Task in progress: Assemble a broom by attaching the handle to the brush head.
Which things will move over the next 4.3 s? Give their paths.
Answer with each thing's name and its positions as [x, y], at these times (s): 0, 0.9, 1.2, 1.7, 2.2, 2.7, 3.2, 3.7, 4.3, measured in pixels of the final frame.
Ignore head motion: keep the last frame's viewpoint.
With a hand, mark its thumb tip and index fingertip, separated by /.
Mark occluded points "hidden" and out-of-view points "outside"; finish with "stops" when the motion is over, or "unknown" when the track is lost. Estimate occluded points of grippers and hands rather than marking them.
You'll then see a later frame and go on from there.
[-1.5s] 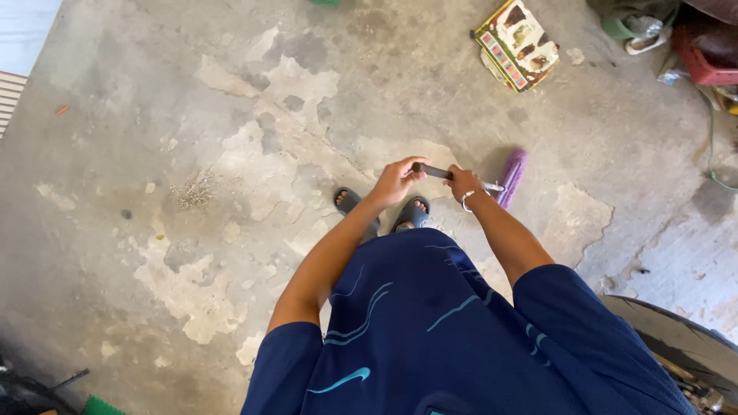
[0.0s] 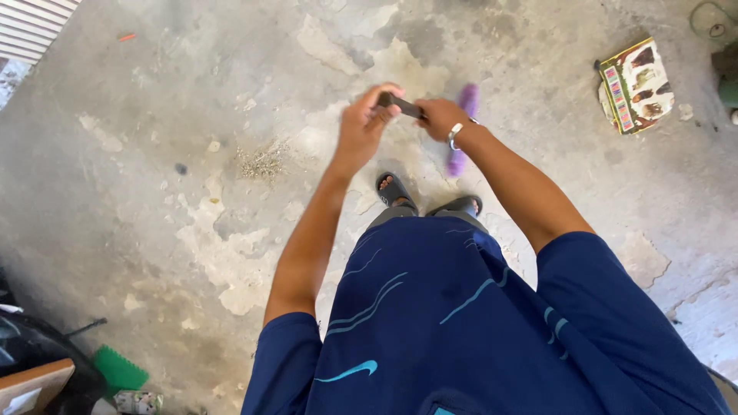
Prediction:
broom with purple head: [436, 119] [370, 136] [342, 151] [418, 142] [430, 145] [253, 173] [168, 173] [287, 151] [193, 156]
left hand: [399, 106]/[400, 93] [335, 135]/[328, 125] [349, 147]/[339, 137] [373, 143]/[370, 132] [392, 144]/[391, 133] [193, 184]/[193, 178] [114, 185]/[111, 181] [216, 157]/[224, 148] [125, 151]/[128, 150]
right hand: [414, 121]/[416, 112] [351, 134]/[346, 128] [344, 137]/[342, 135] [393, 143]/[392, 136] [409, 144]/[410, 135] [249, 173]/[246, 166] [202, 163]/[201, 162] [281, 154]/[283, 147] [201, 154]/[200, 144]

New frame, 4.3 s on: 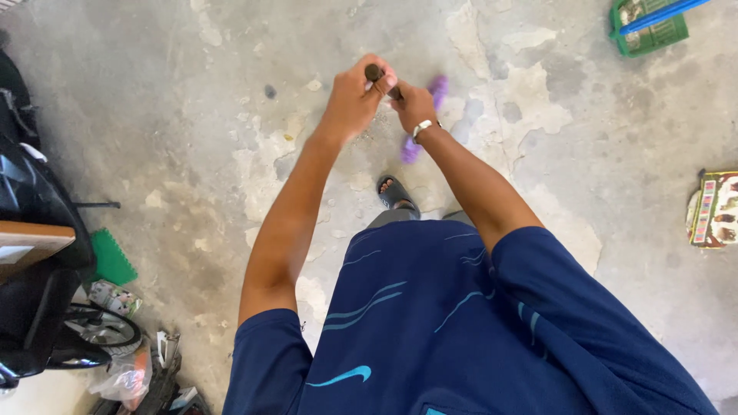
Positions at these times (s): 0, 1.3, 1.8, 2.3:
broom with purple head: [408, 104] [430, 88] [324, 90] [456, 104]
left hand: [394, 74]/[386, 73] [367, 108]/[368, 98] [273, 100]/[268, 92] [463, 91]/[461, 79]
right hand: [388, 102]/[393, 91] [398, 106]/[400, 104] [306, 106]/[302, 96] [427, 101]/[430, 88]

